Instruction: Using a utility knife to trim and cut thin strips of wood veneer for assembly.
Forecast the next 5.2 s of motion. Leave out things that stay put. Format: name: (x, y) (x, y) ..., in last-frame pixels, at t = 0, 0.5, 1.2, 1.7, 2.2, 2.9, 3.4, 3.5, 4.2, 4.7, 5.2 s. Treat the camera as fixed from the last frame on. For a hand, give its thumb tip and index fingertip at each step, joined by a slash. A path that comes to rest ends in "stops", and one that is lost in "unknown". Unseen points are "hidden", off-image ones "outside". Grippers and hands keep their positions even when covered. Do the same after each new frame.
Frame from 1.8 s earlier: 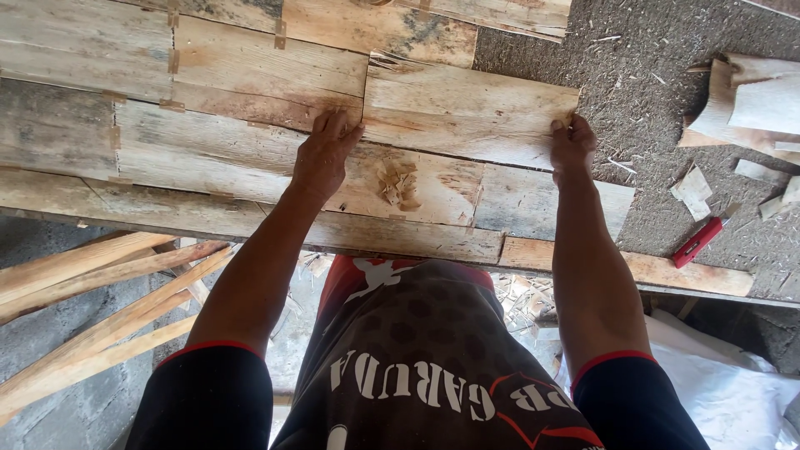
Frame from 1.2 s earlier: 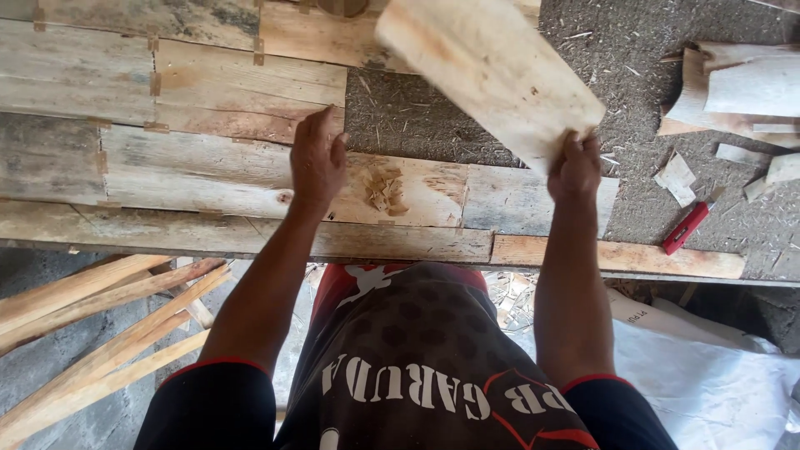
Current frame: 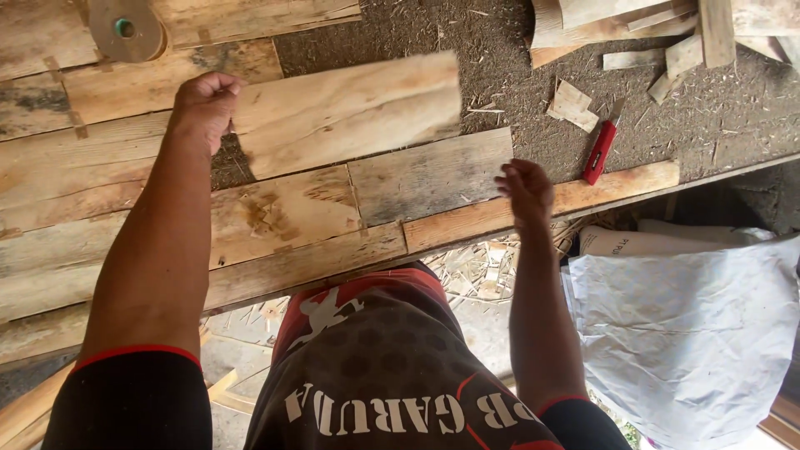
wide pale veneer sheet: (348, 115) (334, 101) (354, 76) (355, 86) stops
wooden straightedge slat: (716, 30) (716, 30) (716, 30) outside (711, 66) (442, 98) (437, 100) (437, 100) (429, 97) stops
left hand: (242, 88)/(244, 88) (223, 70)/(218, 66) (422, 95)/(417, 51) (424, 99)/(422, 58) (417, 105)/(417, 64) (400, 92)/(412, 52) (429, 96)/(410, 51) (428, 95)/(409, 50) (433, 108)/(412, 50) stops
right hand: (507, 169)/(508, 161) (603, 119)/(605, 115) (742, 64)/(739, 89) (737, 63)/(720, 61) (666, 136)/(673, 126) (453, 203)/(463, 194) (437, 207)/(465, 175) (433, 213)/(468, 172) (435, 211)/(462, 167) stops

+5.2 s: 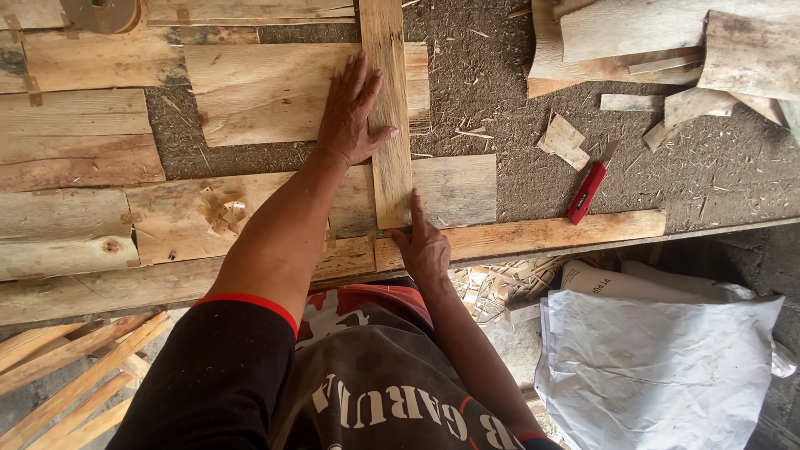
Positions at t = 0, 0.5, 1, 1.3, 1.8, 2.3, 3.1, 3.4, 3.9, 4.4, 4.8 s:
red utility knife: (589, 189) (589, 189) (592, 180) (605, 185) (421, 98) (398, 81) (400, 137) (402, 153) (402, 166) (404, 172) (405, 184)
left hand: (398, 132)/(376, 66) (397, 135)/(378, 69) (387, 131)/(378, 75) (381, 124)/(388, 64) (377, 119)/(388, 68) (376, 118)/(385, 68) (393, 110)/(386, 65) (392, 127)/(385, 69) (378, 137)/(387, 70) stops
right hand: (388, 235)/(419, 191) (415, 222)/(431, 208) (577, 182)/(593, 189) (594, 193)/(601, 189) (427, 115)/(428, 84) (414, 103)/(404, 71) (417, 162)/(406, 127) (414, 176)/(408, 145) (416, 202)/(411, 159) (419, 209)/(413, 168) (419, 209)/(416, 181)

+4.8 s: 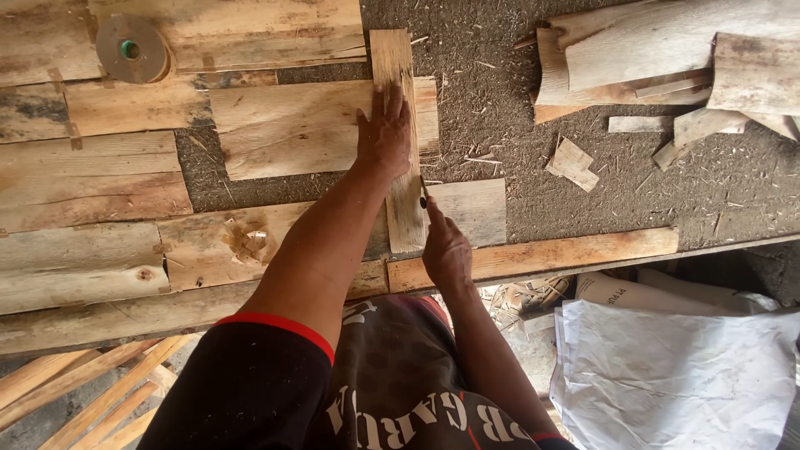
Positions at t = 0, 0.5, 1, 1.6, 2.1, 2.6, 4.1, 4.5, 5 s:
red utility knife: (425, 202) (425, 107) (418, 129) (422, 182) (423, 194) (433, 205) (422, 178) (424, 201) (441, 196)
left hand: (397, 157)/(404, 90) (399, 162)/(404, 93) (398, 160)/(406, 94) (417, 157)/(404, 99) (401, 160)/(407, 92) stops
right hand: (438, 224)/(434, 197) (437, 119)/(429, 97) (434, 145)/(422, 123) (433, 198)/(428, 170) (436, 220)/(430, 186) (441, 224)/(437, 198) (435, 195)/(428, 168) (437, 227)/(432, 194) (387, 231)/(437, 193)

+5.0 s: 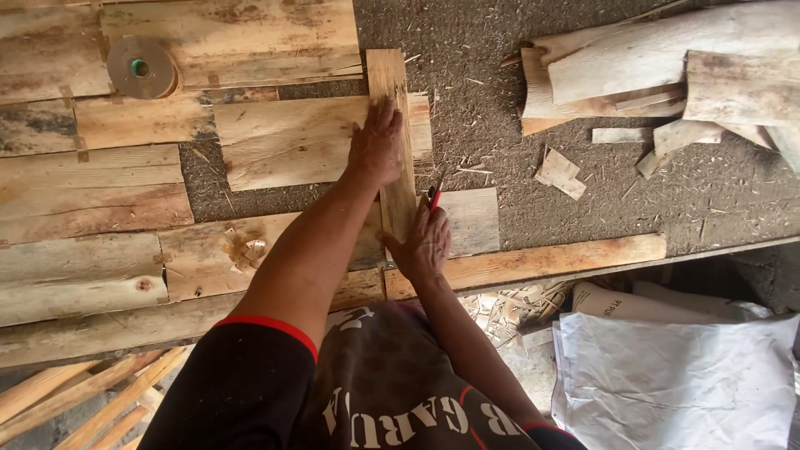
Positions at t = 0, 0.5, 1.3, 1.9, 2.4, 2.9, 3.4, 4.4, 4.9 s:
wooden straightedge slat: (394, 155) (475, 135) (497, 124) stops
red utility knife: (434, 200) (514, 190) (538, 189) stops
small veneer offcut pieces: hidden hidden hidden (416, 109) (415, 108) (452, 114) (460, 125) stops
left hand: (395, 170)/(396, 107) (356, 157)/(337, 117) (335, 165)/(306, 128) stops
right hand: (383, 236)/(430, 199) (460, 204)/(495, 185) (434, 130)/(441, 123) (403, 103)/(428, 122) (422, 99)/(428, 118) (419, 111)/(412, 91) (407, 104)/(417, 105) (413, 158)/(423, 164) (455, 164)/(459, 156)

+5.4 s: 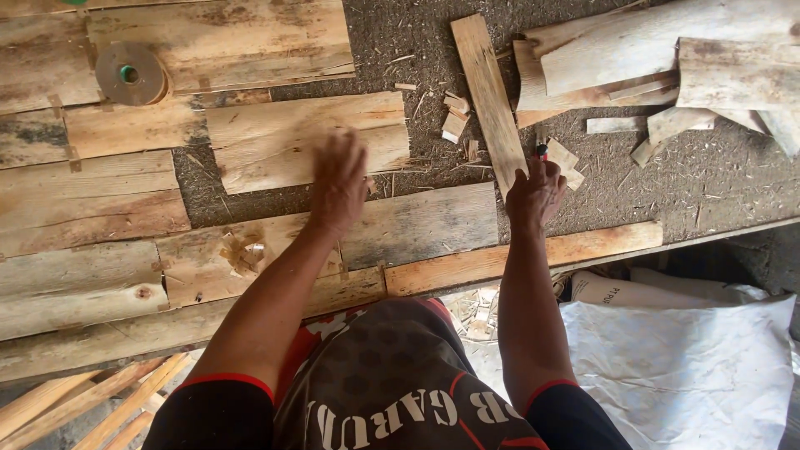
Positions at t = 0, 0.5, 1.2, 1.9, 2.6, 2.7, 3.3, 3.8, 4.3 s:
red utility knife: (542, 157) (553, 159) (426, 175) (411, 173) (408, 174) (407, 175) (410, 176) stops
left hand: (367, 172)/(354, 138) (398, 191)/(399, 153) (398, 191)/(405, 158) (396, 193)/(404, 157) (401, 196)/(404, 164) (402, 195)/(405, 164) (405, 192)/(405, 164) (403, 194)/(403, 163) (400, 193)/(401, 158)
right hand: (521, 172)/(532, 161) (544, 168)/(562, 164) (442, 193)/(432, 167) (430, 209)/(419, 164) (426, 212)/(415, 167) (425, 213)/(416, 167) (424, 213)/(417, 170) (427, 214)/(417, 172) (428, 221)/(417, 178)

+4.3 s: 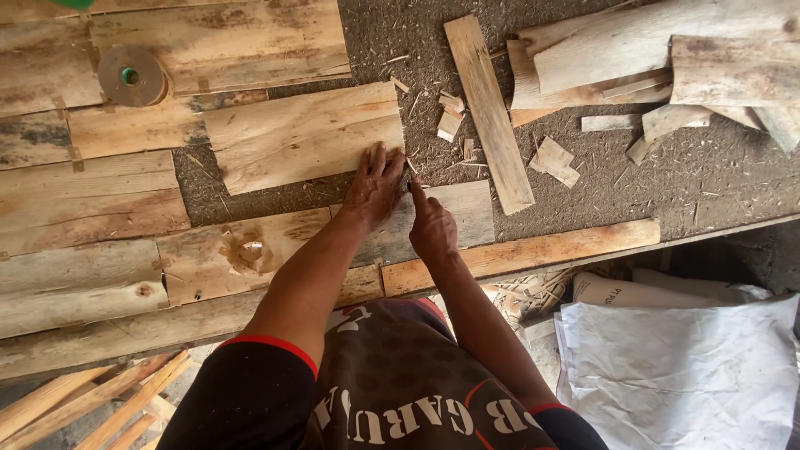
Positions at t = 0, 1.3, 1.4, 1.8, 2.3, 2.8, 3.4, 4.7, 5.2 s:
wide pale veneer sheet: (306, 138) (306, 138) (306, 138) (306, 138) (301, 131) (256, 121) (107, 147) (150, 180) (165, 183)
wooden straightedge slat: (489, 114) (489, 114) (489, 114) (481, 102) (490, 85) (503, 101) stops
red utility knife: (409, 181) (412, 174) (414, 178) (519, 157) (516, 157) (527, 172) stops
small veneer offcut pieces: (450, 117) (450, 117) (450, 117) (450, 117) (450, 117) (450, 117) (450, 117) (381, 91) (361, 83)
left hand: (402, 193)/(402, 158) (399, 188)/(402, 151) (398, 188)/(402, 153) (371, 168)/(374, 130) (241, 166)/(169, 153) (166, 159)/(158, 160) (14, 278)/outside (64, 296)/(53, 283) (75, 290)/(65, 274)
right hand: (429, 221)/(418, 178) (430, 202)/(415, 167) (431, 200)/(416, 166) (500, 179)/(527, 143) (500, 179)/(537, 150) (459, 158)/(483, 130) (291, 180)/(280, 141) (371, 114)/(411, 61) (365, 92)/(377, 58)

